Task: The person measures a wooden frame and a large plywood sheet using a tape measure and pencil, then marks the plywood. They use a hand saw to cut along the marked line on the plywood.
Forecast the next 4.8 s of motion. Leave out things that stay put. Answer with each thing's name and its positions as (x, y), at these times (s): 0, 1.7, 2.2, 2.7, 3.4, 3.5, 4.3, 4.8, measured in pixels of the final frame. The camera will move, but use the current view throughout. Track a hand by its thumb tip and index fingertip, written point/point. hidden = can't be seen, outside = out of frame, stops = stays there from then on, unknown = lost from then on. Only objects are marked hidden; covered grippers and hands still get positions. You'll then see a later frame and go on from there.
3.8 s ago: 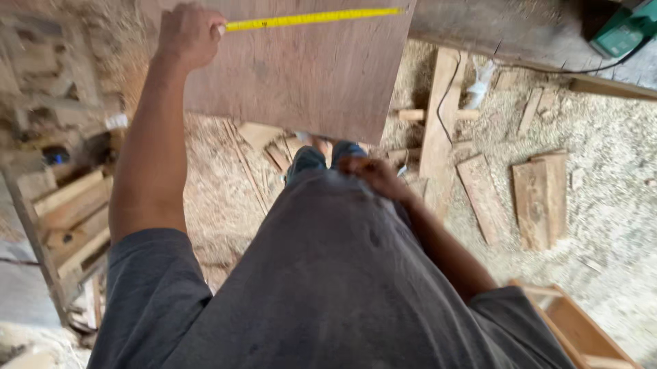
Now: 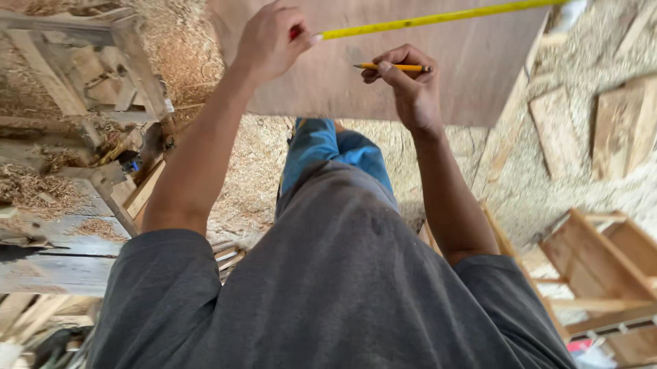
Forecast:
red tape measure with yellow blade: (299, 34) hidden hidden (295, 87) (397, 174) (405, 165) (461, 233) (537, 240)
yellow pencil: (392, 68) (337, 106) (336, 106) (344, 119) (377, 208) (380, 217) (397, 263) (500, 293)
right hand: (386, 62)/(384, 63) (328, 103)/(330, 102) (325, 103)/(326, 100) (325, 116)/(325, 109) (404, 265)/(398, 265) (382, 260)/(378, 258) (408, 262)/(398, 257) (502, 294)/(505, 287)

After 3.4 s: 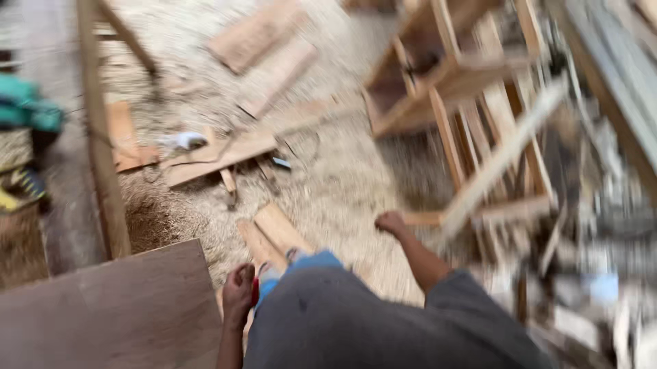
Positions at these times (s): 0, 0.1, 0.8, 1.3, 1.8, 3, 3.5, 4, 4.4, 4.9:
red tape measure with yellow blade: (254, 292) (243, 290) (312, 189) (307, 108) (303, 38) outside outside (393, 3) (422, 100) (462, 233)
yellow pencil: (307, 280) (318, 270) (389, 210) (392, 84) hidden hidden hidden hidden hidden hidden
left hand: (251, 267)/(254, 268) (239, 260)/(242, 266) (326, 173)/(321, 186) (308, 168)/(309, 182) (314, 31)/(308, 46) outside outside (414, 9)/(402, 13) (440, 110)/(429, 116) (481, 245)/(463, 243)
right hand: (370, 221)/(373, 225) (376, 241)/(377, 244) (382, 203)/(384, 210) (390, 85)/(384, 83) outside outside outside (368, 65)/(358, 70) (320, 152)/(318, 151) (317, 305)/(312, 298)

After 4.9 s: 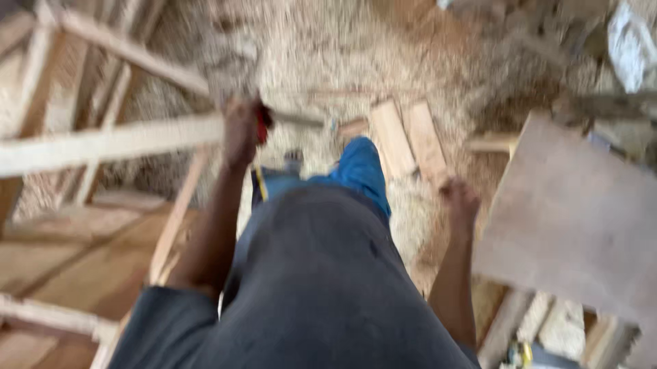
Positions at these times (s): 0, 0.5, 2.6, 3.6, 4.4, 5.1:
red tape measure with yellow blade: (263, 125) (281, 70) hidden outside outside outside
long pale wooden strip: (108, 144) (108, 144) (108, 144) (190, 132) (278, 181) (574, 140)
left hand: (252, 97)/(267, 111) (260, 45)/(275, 55) outside outside outside (502, 80)/(542, 89)
right hand: (455, 176)/(446, 178) (458, 30)/(454, 40) unknown

